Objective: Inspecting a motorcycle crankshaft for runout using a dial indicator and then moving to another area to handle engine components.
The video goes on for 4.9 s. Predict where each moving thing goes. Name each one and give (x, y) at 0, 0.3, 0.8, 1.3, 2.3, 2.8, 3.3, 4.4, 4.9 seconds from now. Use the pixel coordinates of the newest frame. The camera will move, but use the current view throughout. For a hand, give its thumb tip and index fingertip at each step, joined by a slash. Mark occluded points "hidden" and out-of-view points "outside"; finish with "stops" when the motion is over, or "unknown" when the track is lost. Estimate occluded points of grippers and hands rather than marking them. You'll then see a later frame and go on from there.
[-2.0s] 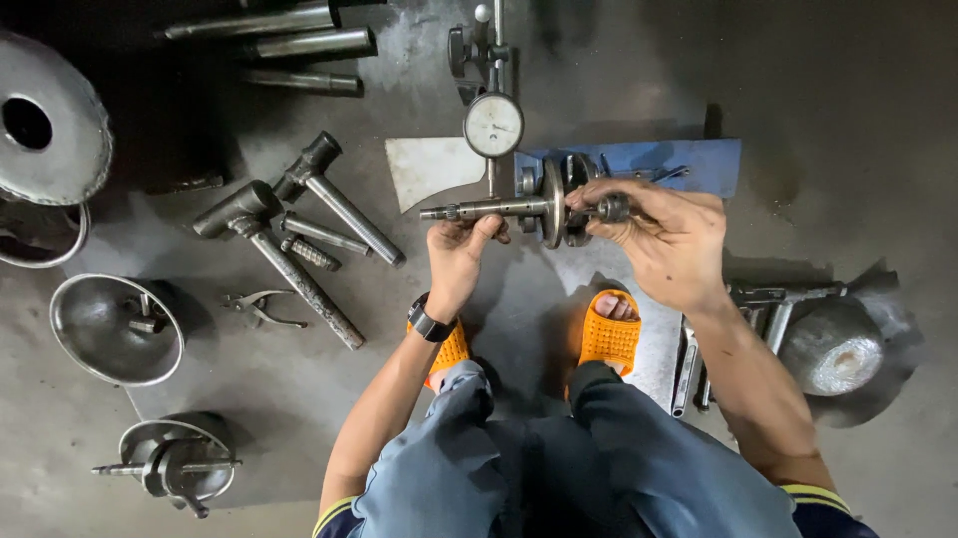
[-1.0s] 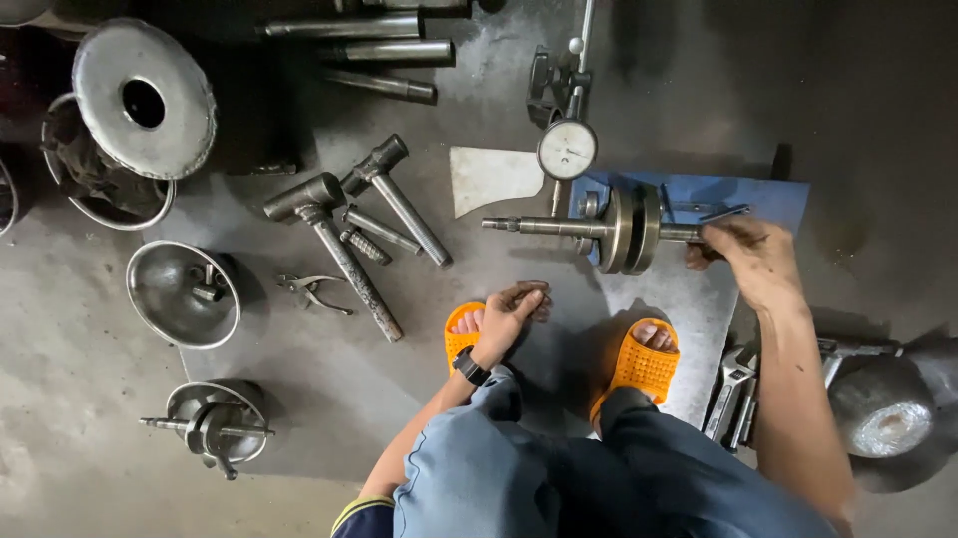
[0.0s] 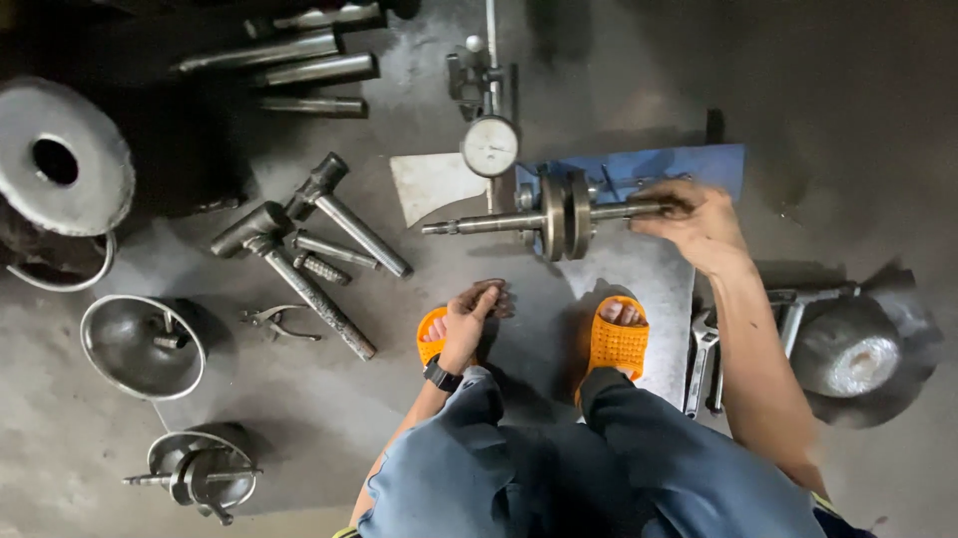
steel crankshaft with connecting rod: (564, 215) (560, 217) (556, 216) (556, 215) (556, 216) (555, 217) (569, 217) (583, 221) (600, 225)
dial indicator on magnetic stand: (488, 127) (488, 127) (488, 127) (488, 127) (488, 127) (488, 127) (488, 127) (437, 142) (446, 145)
left hand: (500, 286)/(503, 281) (502, 287)/(507, 283) (498, 289)/(503, 284) (497, 288)/(503, 284) (497, 285)/(503, 282) (497, 285)/(504, 283) (462, 149)/(420, 97) (433, 119)/(392, 55) (439, 119)/(400, 57)
right hand: (622, 227)/(639, 198) (633, 207)/(636, 222) (635, 205)/(631, 200) (623, 215)/(625, 191) (620, 232)/(631, 191) (626, 226)/(636, 195) (694, 194)/(681, 189) (679, 195)/(665, 192) (704, 189)/(716, 192)

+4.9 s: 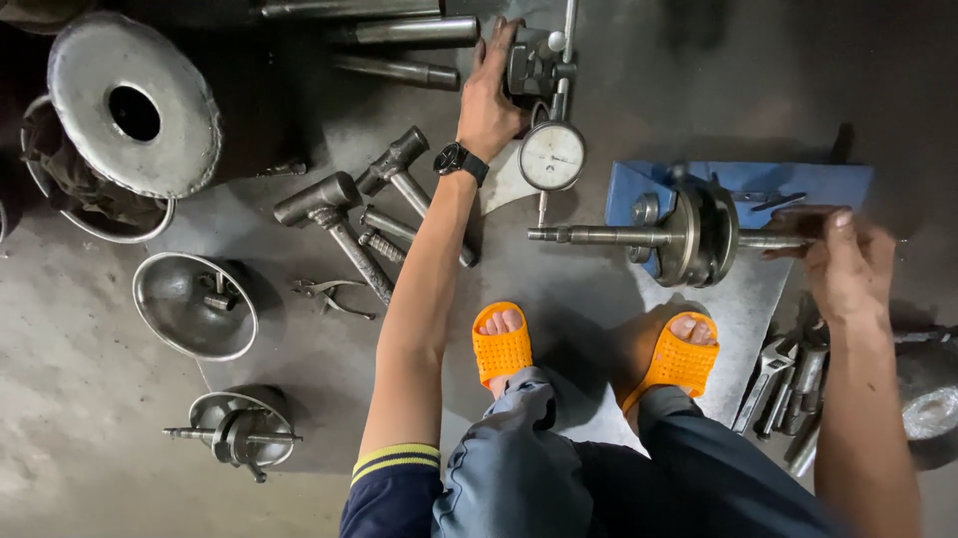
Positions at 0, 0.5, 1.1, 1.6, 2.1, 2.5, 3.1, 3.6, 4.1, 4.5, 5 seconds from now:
left hand: (536, 96)/(513, 22) (527, 96)/(511, 20) (531, 100)/(512, 20) (528, 99)/(502, 23) (541, 292)/(538, 277) (534, 278)/(541, 273) (495, 103)/(512, 14) (535, 86)/(517, 19) stops
right hand: (841, 216)/(847, 219) (821, 223)/(802, 246) (789, 239)/(785, 233) (776, 261)/(790, 212) (803, 219)/(784, 237) (777, 249)/(779, 229) (807, 227)/(786, 214) (779, 242)/(772, 236) (772, 255)/(779, 228) (811, 241)/(784, 216) (802, 220)/(785, 238)

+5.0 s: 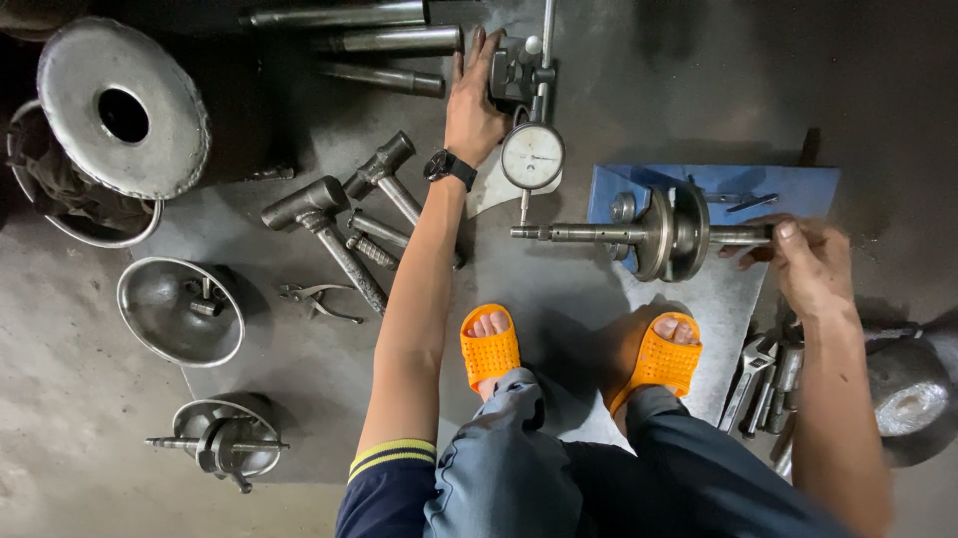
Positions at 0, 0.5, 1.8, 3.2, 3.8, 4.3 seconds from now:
steel crankshaft with connecting rod: (672, 233) (671, 234) (528, 459) (341, 406) stops
smaller hammer with smooth steel handle: (398, 194) (398, 194) (398, 194) (398, 194) (405, 200) (336, 265)
short ribbed metal punch: (373, 251) (373, 251) (373, 251) (376, 246) (393, 434) (303, 504)
left hand: (517, 96)/(497, 31) (494, 113)/(486, 38) (423, 532)/(402, 503) (388, 442)/(391, 431) (394, 416)/(402, 434) (318, 495)/(298, 493)
right hand: (772, 216)/(758, 234) (744, 250)/(752, 227) (639, 460)/(592, 410) (375, 275)/(389, 265) (397, 212)/(409, 191) (302, 282)/(328, 273)

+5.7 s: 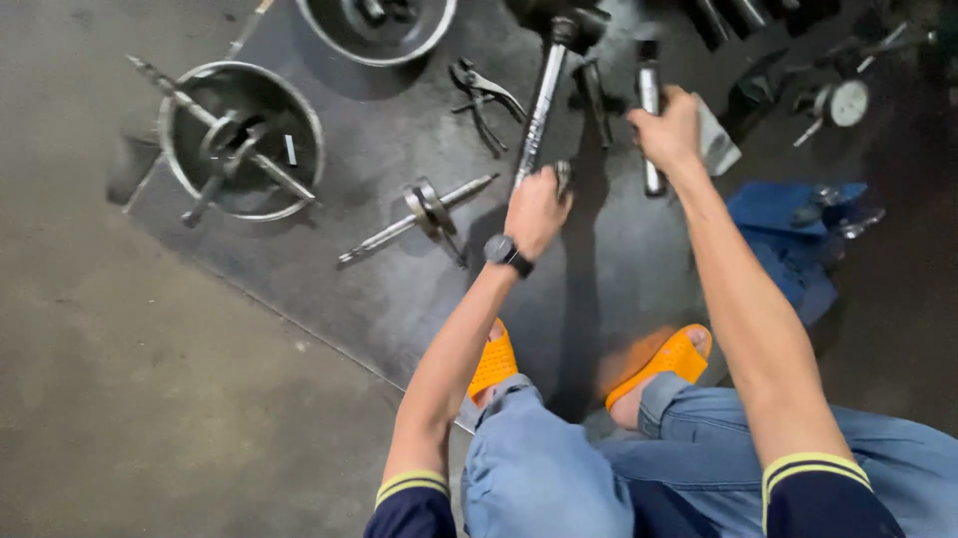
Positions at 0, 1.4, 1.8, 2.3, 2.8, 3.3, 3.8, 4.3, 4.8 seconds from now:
steel crankshaft with connecting rod: (428, 211) outside (943, 261) (884, 242) (852, 237) (785, 257) (793, 255) (793, 255) (785, 257)
smaller hammer with smooth steel handle: (648, 97) (624, 86) stops
short ribbed metal punch: (561, 179) (587, 116) stops
left hand: (568, 192)/(552, 190) (868, 223)/(870, 191) (911, 227)/(902, 217) (858, 212)/(862, 213) (826, 208)/(824, 208) (774, 249)/(770, 239) (754, 267)/(752, 260) (746, 266)/(745, 260) (743, 256)/(739, 252)
right hand: (632, 114)/(647, 115) outside outside (915, 261)/(919, 258) (883, 257)/(886, 248) (852, 283)/(836, 289) (844, 293)/(851, 279) (857, 285)/(848, 285) (848, 289)/(839, 285)

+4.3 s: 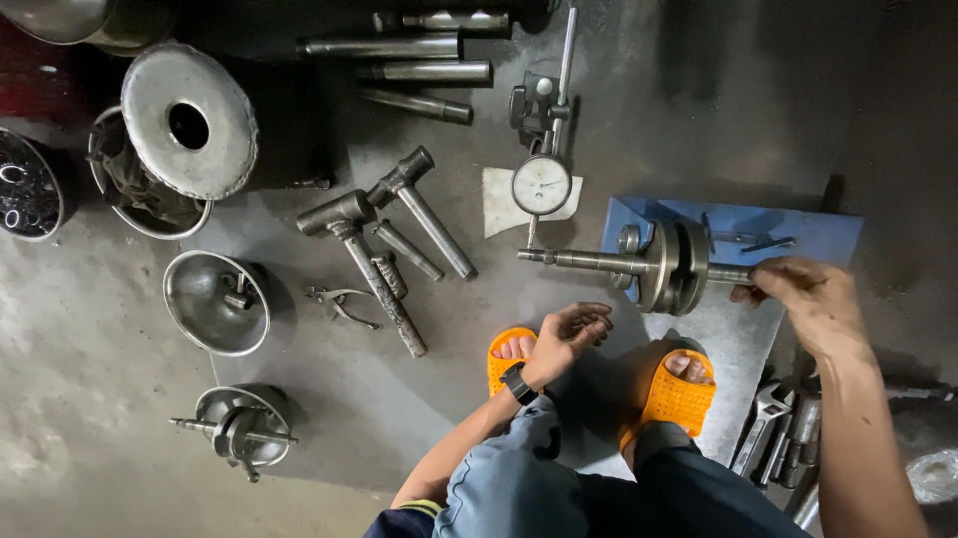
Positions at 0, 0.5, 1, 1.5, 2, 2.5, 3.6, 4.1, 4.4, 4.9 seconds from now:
left hand: (602, 328)/(609, 312) (593, 318)/(600, 305) (503, 156)/(505, 86) (535, 122)/(521, 68) (537, 127)/(518, 69) (534, 127)/(520, 68) (537, 128)/(520, 69) (533, 136)/(519, 69) (535, 132)/(519, 69) (519, 136)/(515, 70)
right hand: (758, 279)/(764, 270) (757, 282)/(760, 269) (748, 289)/(754, 265) (755, 274)/(747, 272) (754, 280)/(753, 273) (758, 281)/(757, 273) (752, 289)/(753, 266) (759, 277)/(754, 242) (770, 265)/(754, 264) (759, 279)/(756, 268)

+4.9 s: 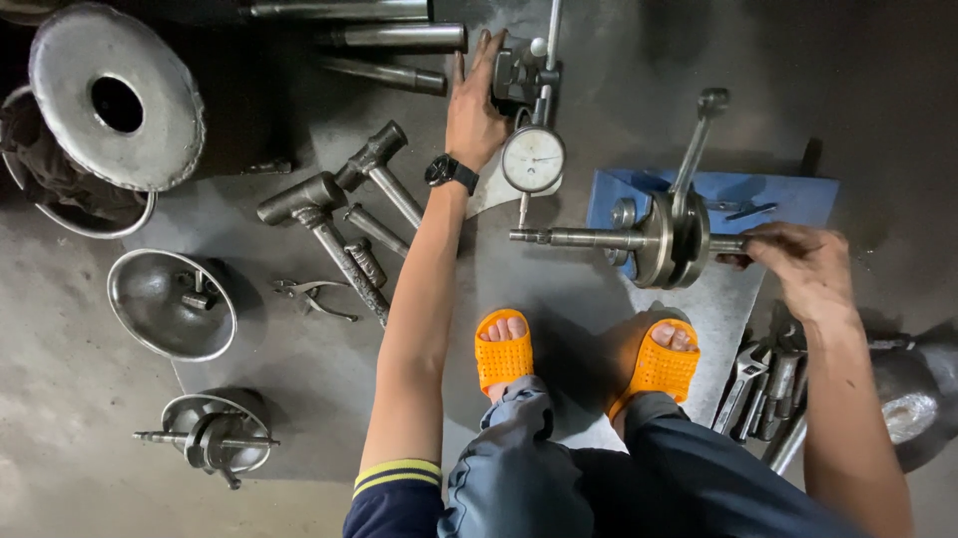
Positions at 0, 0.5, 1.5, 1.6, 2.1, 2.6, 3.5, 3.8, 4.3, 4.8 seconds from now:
steel crankshaft with connecting rod: (671, 239) (662, 238) (946, 420) (849, 339) outside outside (712, 302) (703, 279) (675, 252) (666, 247)
left hand: (500, 108)/(495, 34) (591, 251)/(589, 252) outside outside (511, 138)/(532, 125) (820, 317)/(831, 284) (646, 317)/(637, 288) (641, 295)/(637, 280) (623, 262)/(615, 256) (598, 297)/(595, 275)
right hand: (752, 248)/(748, 237) (742, 234)/(745, 246) (881, 441)/(895, 351) (841, 383)/(888, 348) outside outside (800, 322)/(814, 293) (781, 297)/(794, 271) (740, 266)/(748, 243) (762, 243)/(744, 263)

